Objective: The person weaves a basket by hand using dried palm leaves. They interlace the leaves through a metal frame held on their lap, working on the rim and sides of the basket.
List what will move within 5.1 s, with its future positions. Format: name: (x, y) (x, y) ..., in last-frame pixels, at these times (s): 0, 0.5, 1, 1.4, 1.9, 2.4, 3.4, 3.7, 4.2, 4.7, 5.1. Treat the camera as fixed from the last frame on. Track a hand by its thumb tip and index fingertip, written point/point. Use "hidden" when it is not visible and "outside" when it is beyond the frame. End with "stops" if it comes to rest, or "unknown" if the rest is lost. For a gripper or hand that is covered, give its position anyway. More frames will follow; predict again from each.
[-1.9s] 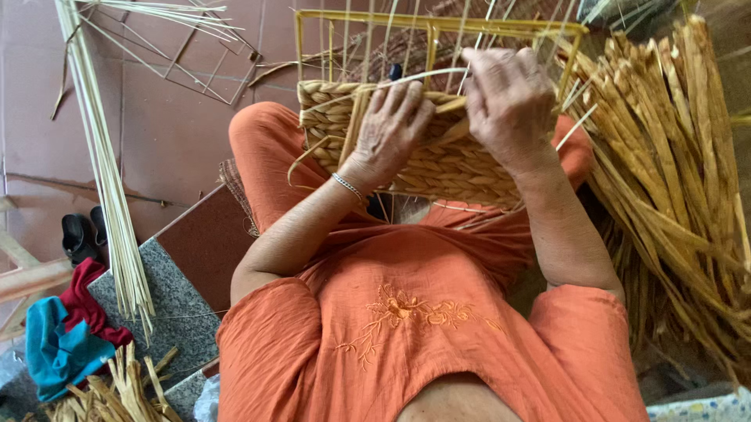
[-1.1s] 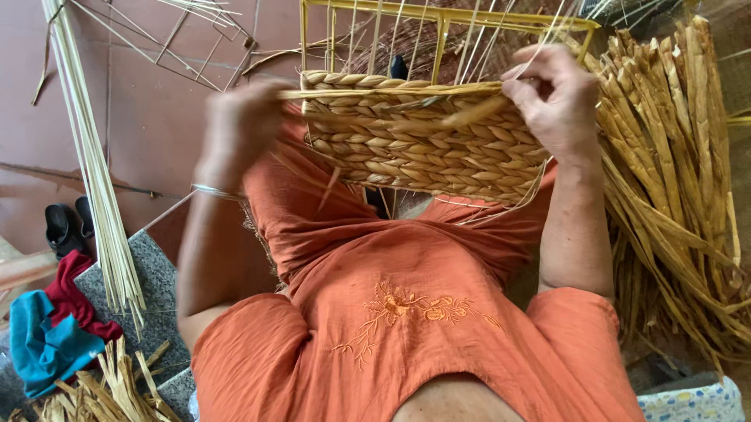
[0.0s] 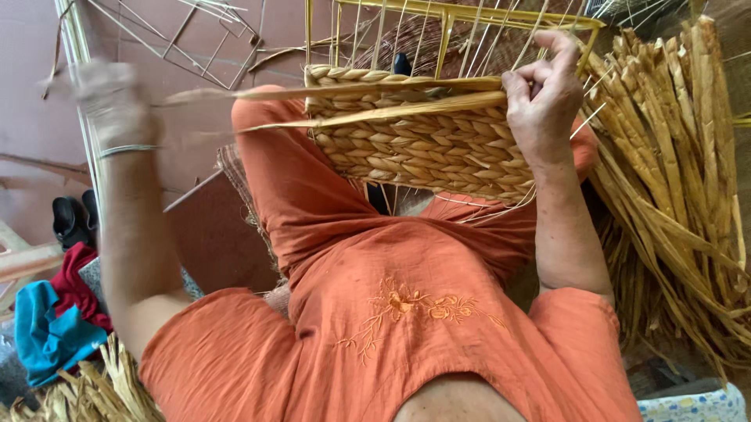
dried palm leaf weaving strand: (364, 88) (380, 81) (392, 58) (409, 34) (302, 13) (372, 92) (326, 18) (390, 21) (371, 35) (388, 74) (389, 79)
left hand: (164, 107)/(151, 68) (379, 110)/(380, 102) (465, 80)/(471, 71) (444, 37)/(463, 52) (412, 76)/(397, 62) (290, 72)/(290, 65) (398, 65)/(387, 47) (457, 64)/(449, 59) (406, 72)/(428, 91) (367, 65)/(361, 65) (360, 82)/(353, 79)
right hand: (511, 71)/(538, 42) (483, 63)/(478, 60) (506, 67)/(501, 69) (499, 59)/(497, 64) (471, 73)/(470, 78) (482, 70)/(480, 78) (468, 79)/(466, 73) (475, 79)/(472, 78) (471, 63)/(471, 62) (471, 61)/(472, 68) (472, 60)/(487, 29)

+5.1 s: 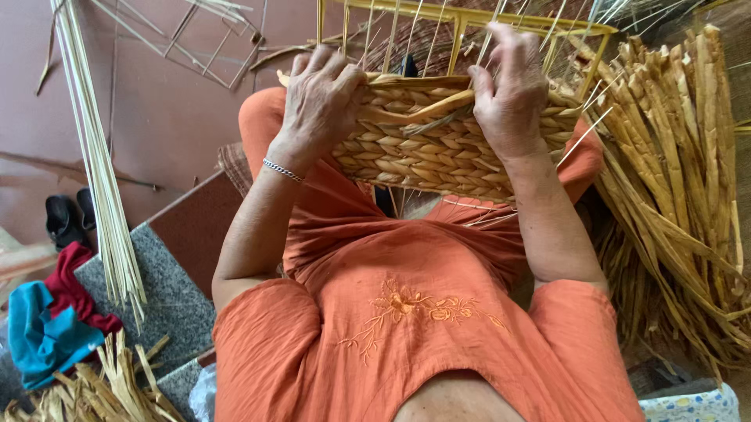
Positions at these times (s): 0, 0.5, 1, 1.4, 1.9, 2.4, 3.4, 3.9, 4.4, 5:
dried palm leaf weaving strand: (393, 82) (374, 86) (421, 10) (462, 15) (395, 36) (499, 29) (526, 64) (423, 70) (359, 85) (342, 72)
left hand: (364, 85)/(357, 82) (409, 108)/(417, 95) (412, 99)/(439, 88) (445, 72)/(439, 58) (432, 69)/(434, 67) (410, 71)/(427, 29) (413, 61)/(415, 65) (366, 70)/(367, 74) (253, 48)/(276, 48) (315, 112)/(310, 104)
right hand: (476, 65)/(492, 35) (470, 105)/(457, 82) (454, 64)/(467, 66) (466, 57)/(470, 58) (458, 64)/(457, 60) (575, 13)/(557, 6) (543, 64)/(537, 64) (570, 99)/(557, 112) (567, 91)/(566, 83) (427, 104)/(424, 80)

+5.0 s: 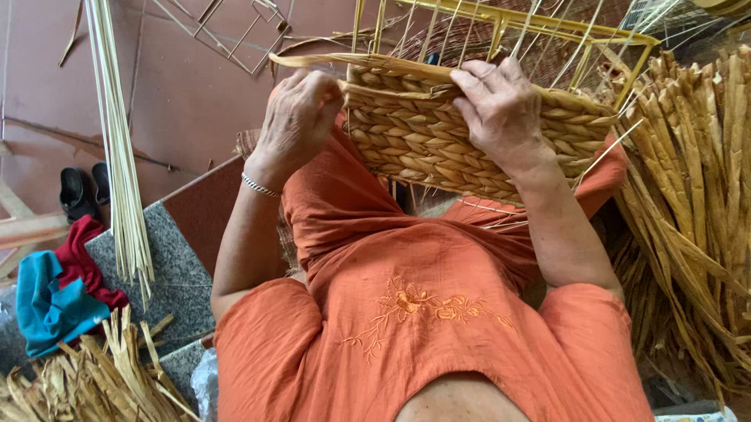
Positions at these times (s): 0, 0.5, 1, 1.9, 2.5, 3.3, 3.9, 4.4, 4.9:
woven basket on yellow metal frame: (483, 110) (484, 106) (480, 110) (482, 108) (474, 110) (518, 109) (492, 111) (489, 109) (496, 111)
dried palm leaf weaving strand: (370, 61) (386, 49) (463, 4) (413, 101) (393, 93) (393, 93) (412, 91) (446, 92) hidden
long dried palm leaf strip: hidden hidden hidden hidden hidden (613, 102) (398, 74) (251, 54) (368, 56)
left hand: (342, 99)/(338, 90) (361, 45)/(347, 37) (462, 34)/(462, 34) (360, 84)/(370, 69) (303, 51)/(303, 36) (520, 126)/(535, 92) unknown
right hand: (456, 99)/(456, 74) (464, 73)/(468, 75) (477, 67)/(475, 65) (484, 59)/(489, 41) (672, 134)/(669, 134) (583, 99)/(603, 101) (483, 89)/(488, 81) (474, 78)/(480, 77) (479, 65)/(486, 65)

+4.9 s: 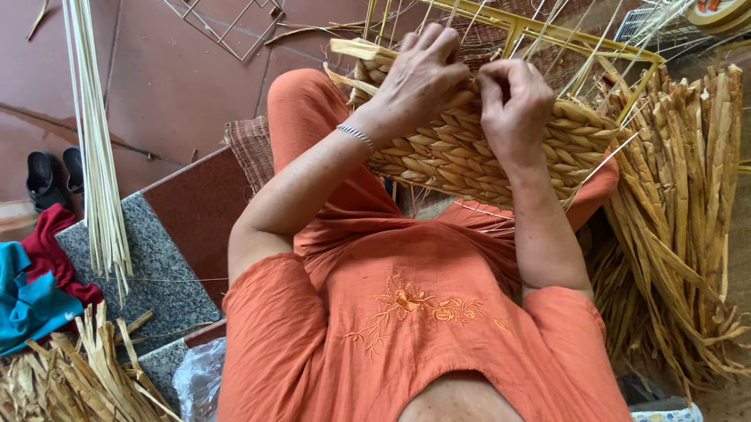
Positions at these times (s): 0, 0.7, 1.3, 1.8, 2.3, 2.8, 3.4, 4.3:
long dried palm leaf strip: (370, 52) (417, 39) (426, 9) (342, 14) (397, 72) (403, 70) (386, 29) (372, 36)
left hand: (469, 98)/(457, 78) outside/(360, 3) outside (423, 63)/(422, 20) (344, 45)/(339, 42) (385, 96)/(376, 81) (444, 41)/(441, 28) (429, 49)/(431, 36)
right hand: (479, 71)/(486, 71) (461, 83)/(456, 70) (470, 66)/(473, 61) (452, 76)/(450, 76) (461, 59)/(459, 68) (454, 57)/(449, 45) (458, 68)/(451, 60) (463, 57)/(460, 54)

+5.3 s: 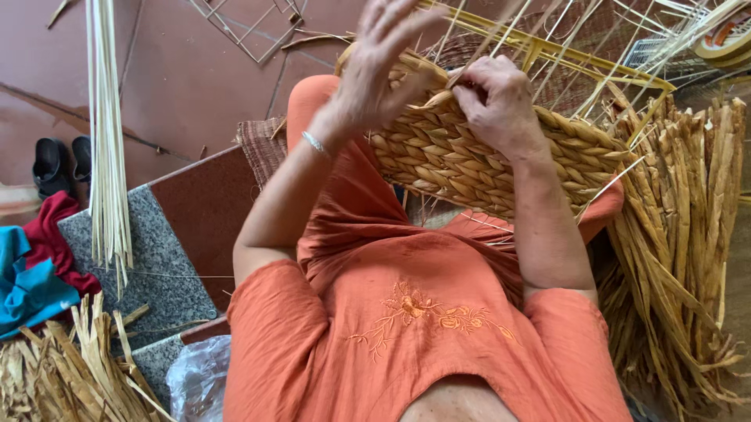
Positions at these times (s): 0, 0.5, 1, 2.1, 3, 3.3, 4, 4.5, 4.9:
woven basket on yellow metal frame: (502, 122) (512, 128) (509, 116) (508, 124) (513, 126) (518, 122) (513, 125) (515, 127) (522, 123)
long dried palm leaf strip: (411, 64) (413, 70) (414, 60) (455, 19) (379, 47) (411, 64) (388, 47) (422, 61) outside
left hand: (421, 68)/(430, 35) (389, 60)/(376, 49) (398, 97)/(390, 75) (441, 54)/(435, 47) (407, 57)/(408, 11) (391, 53)/(387, 52) (384, 42)/(380, 33) (419, 73)/(418, 66) (445, 21)/outside
right hand: (456, 80)/(454, 82) (465, 60)/(472, 58) (453, 62)/(447, 55) (457, 75)/(458, 68) (445, 72)/(441, 73) (452, 54)/(453, 65) (434, 70)/(432, 64) (436, 60)/(439, 60) (463, 67)/(459, 48)

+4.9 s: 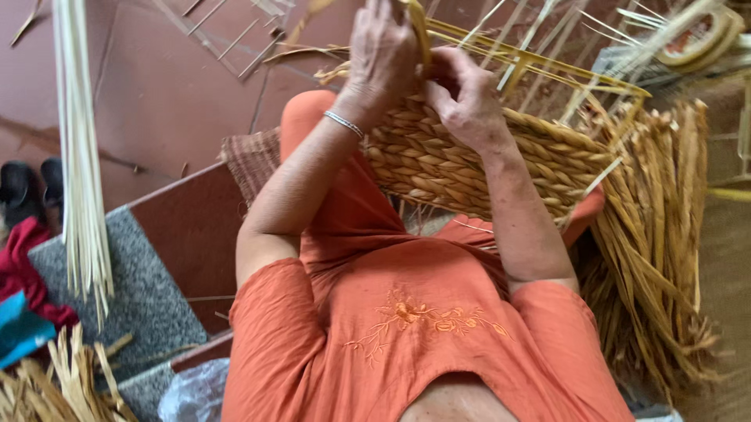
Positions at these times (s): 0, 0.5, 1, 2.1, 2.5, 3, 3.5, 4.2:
woven basket on yellow metal frame: (493, 131) (496, 132) (488, 138) (485, 136) (486, 138) (484, 137) (486, 148) (490, 148)
long dried palm leaf strip: (413, 18) (387, 10) (374, 83) (301, 27) (338, 53) (363, 35) (377, 38) (412, 13)
left hand: (413, 37)/(405, 16) (350, 26)/(367, 44) (361, 68)/(357, 52) (330, 62)/(349, 46) (362, 108)/(363, 98) (377, 56)/(377, 64) (361, 66)/(352, 57) (378, 62)/(389, 55)
right hand: (432, 81)/(427, 63) (420, 67)/(421, 63) (402, 69)/(401, 76) (382, 72)/(391, 74) (388, 65)/(393, 68) (390, 77)/(394, 56) (389, 68)/(401, 50) (357, 95)/(384, 94)

